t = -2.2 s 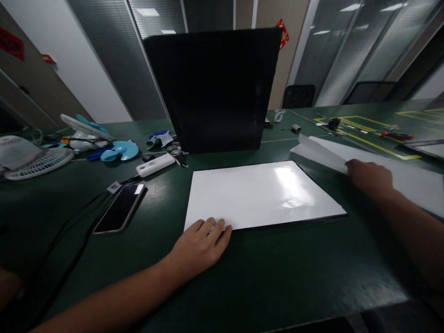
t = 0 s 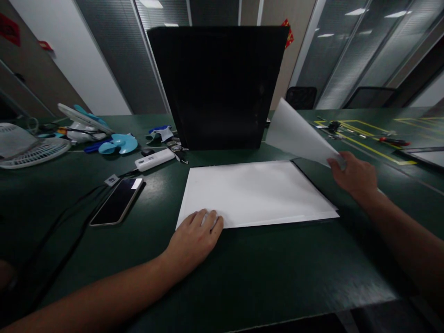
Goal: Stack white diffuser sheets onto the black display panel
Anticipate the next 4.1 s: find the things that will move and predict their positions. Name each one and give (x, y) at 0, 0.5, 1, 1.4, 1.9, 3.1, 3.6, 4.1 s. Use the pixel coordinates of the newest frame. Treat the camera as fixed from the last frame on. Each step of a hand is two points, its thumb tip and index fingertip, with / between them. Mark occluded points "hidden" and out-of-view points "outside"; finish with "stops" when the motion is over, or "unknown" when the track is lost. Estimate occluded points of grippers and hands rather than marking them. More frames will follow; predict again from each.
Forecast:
black display panel: (251, 193) (251, 193) (251, 193) (251, 193) (251, 193) (265, 188) (306, 205) (355, 206)
translucent white diffuser sheet: (305, 139) (263, 189) (252, 192) (254, 191) (253, 190) (264, 186) (305, 202) (358, 200)
left hand: (210, 226)/(219, 219) (214, 224)/(223, 220) (221, 232)/(213, 202) (220, 228)/(216, 203) (219, 226)/(216, 204) (217, 228)/(215, 203) (233, 214)/(235, 212) (280, 191)/(286, 185)
right hand: (330, 161)/(339, 157) (282, 207)/(274, 195) (298, 179)/(302, 172) (293, 184)/(302, 184) (308, 173)/(308, 171) (315, 175)/(310, 167) (363, 202)/(359, 193) unknown

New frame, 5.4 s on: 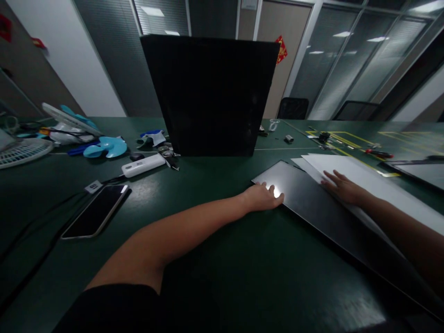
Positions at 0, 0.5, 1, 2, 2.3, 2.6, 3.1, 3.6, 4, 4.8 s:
black display panel: (323, 208) (279, 221) (239, 207) (234, 192) stops
translucent white diffuser sheet: hidden hidden (343, 188) (343, 188) (343, 188) (349, 185) (345, 185) (346, 184) (343, 185) (270, 176)
translucent white diffuser sheet: (371, 190) (359, 185) (275, 197) (231, 195) stops
left hand: (271, 200)/(282, 196) (205, 248)/(225, 230) (202, 255)/(218, 246) (197, 228)/(197, 213) (195, 222)/(194, 201) stops
right hand: (324, 181)/(326, 173) (340, 180)/(341, 178) (286, 219)/(272, 209) (289, 179)/(294, 179) (321, 174)/(332, 169) (323, 180)/(332, 182) (323, 183)/(324, 183) (323, 185)/(323, 185) (316, 180)/(328, 178) (286, 198)/(273, 190)

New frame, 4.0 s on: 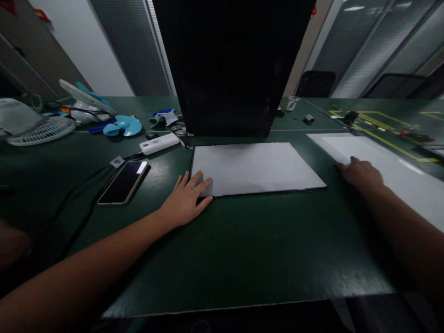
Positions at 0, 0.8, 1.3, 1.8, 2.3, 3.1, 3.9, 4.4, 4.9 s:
glossy white diffuser sheet: hidden (385, 172) (385, 172) (385, 172) (385, 172) (385, 172) (360, 112) (271, 157) (269, 169)
translucent white diffuser sheet: (375, 165) (294, 152) (260, 167) (257, 167) (250, 167) stops
left hand: (211, 198)/(210, 180) (211, 198)/(210, 180) (212, 197)/(205, 171) (212, 197)/(208, 176) (210, 197)/(208, 179) (210, 197)/(210, 179) (211, 197)/(210, 180) (210, 197)/(209, 180) (210, 197)/(205, 177)
right hand: (337, 162)/(350, 161) (303, 178)/(290, 171) (295, 179)/(284, 167) (315, 162)/(317, 163) (336, 161)/(346, 153) (341, 163)/(351, 158) (367, 145)/(380, 130) (296, 182)/(284, 170) (283, 195)/(271, 175)

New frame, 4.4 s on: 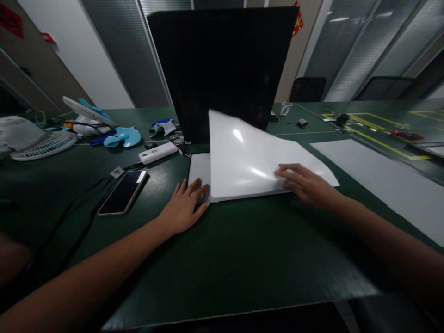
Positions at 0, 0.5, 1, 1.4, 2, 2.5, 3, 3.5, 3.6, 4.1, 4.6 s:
translucent white diffuser sheet: (378, 175) (378, 175) (378, 175) (378, 175) (378, 175) (388, 174) (358, 140) (384, 88) (347, 115) (266, 175) (262, 175)
glossy white diffuser sheet: (264, 162) (263, 173) (258, 174) (249, 172) (246, 173) (246, 173) (246, 173) (246, 173) (246, 173) hidden hidden
right hand: (290, 186)/(278, 174) (279, 198)/(266, 179) (293, 174)/(296, 156) (306, 169)/(311, 159) (337, 162)/(359, 158) (343, 168)/(347, 169) (367, 148)/(360, 135) (319, 171)/(306, 155) unknown

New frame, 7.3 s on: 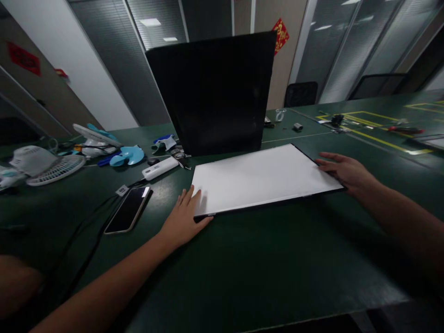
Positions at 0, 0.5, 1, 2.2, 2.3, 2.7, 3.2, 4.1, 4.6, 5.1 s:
black display panel: (257, 180) (288, 197) (336, 197) (329, 200) (305, 203) (264, 198) (256, 191) stops
translucent white diffuser sheet: (257, 179) (287, 195) (338, 190) (363, 161) (367, 161) (368, 159) (307, 184) (259, 193) (251, 189) (251, 189)
left hand: (209, 217)/(201, 192) (209, 209)/(217, 206) (256, 184)/(267, 180) (254, 214)/(277, 205) (243, 222)/(266, 210) (207, 239)/(231, 220) (208, 233)/(226, 227) (217, 231)/(218, 205) (214, 227)/(214, 203) (215, 226)/(213, 202)
right hand: (319, 170)/(318, 155) (364, 207)/(355, 196) (398, 210)/(386, 194) (332, 167)/(336, 162) (337, 164)/(341, 161) (356, 165)/(358, 169) (301, 201)/(289, 194) (309, 175)/(324, 176) (332, 162)/(340, 153) (341, 166)/(349, 164)

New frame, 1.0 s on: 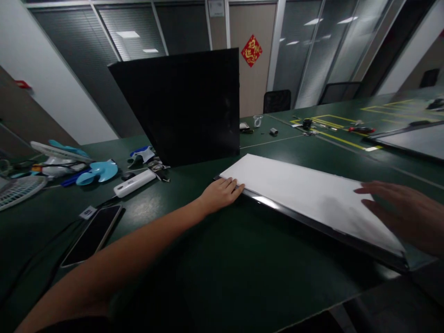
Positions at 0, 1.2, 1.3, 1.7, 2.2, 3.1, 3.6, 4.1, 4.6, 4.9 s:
black display panel: (305, 197) (299, 201) (279, 206) (240, 205) (233, 199) stops
translucent white diffuser sheet: (305, 191) (327, 161) (330, 161) (330, 159) (275, 189) (235, 201) (226, 197) (226, 197) (226, 197) hidden
glossy white diffuser sheet: hidden hidden hidden hidden (320, 161) (320, 161) (320, 161) (323, 159) (269, 166) (240, 194)
left hand: (233, 191)/(243, 186) (232, 223)/(253, 210) (221, 233)/(243, 218) (183, 257)/(208, 232) (182, 250)/(201, 242) (192, 246)/(194, 217) (190, 243)/(191, 216) (190, 241)/(189, 215) (191, 241)/(183, 211) (190, 240)/(180, 206)
right hand: (356, 204)/(345, 190) (304, 168)/(308, 162) (308, 165)/(312, 161) (323, 165)/(326, 168) (275, 205)/(265, 198) (281, 178)/(297, 178) (302, 163)/(309, 154) (310, 166)/(318, 164) (279, 173)/(281, 165) (244, 215)/(238, 202)

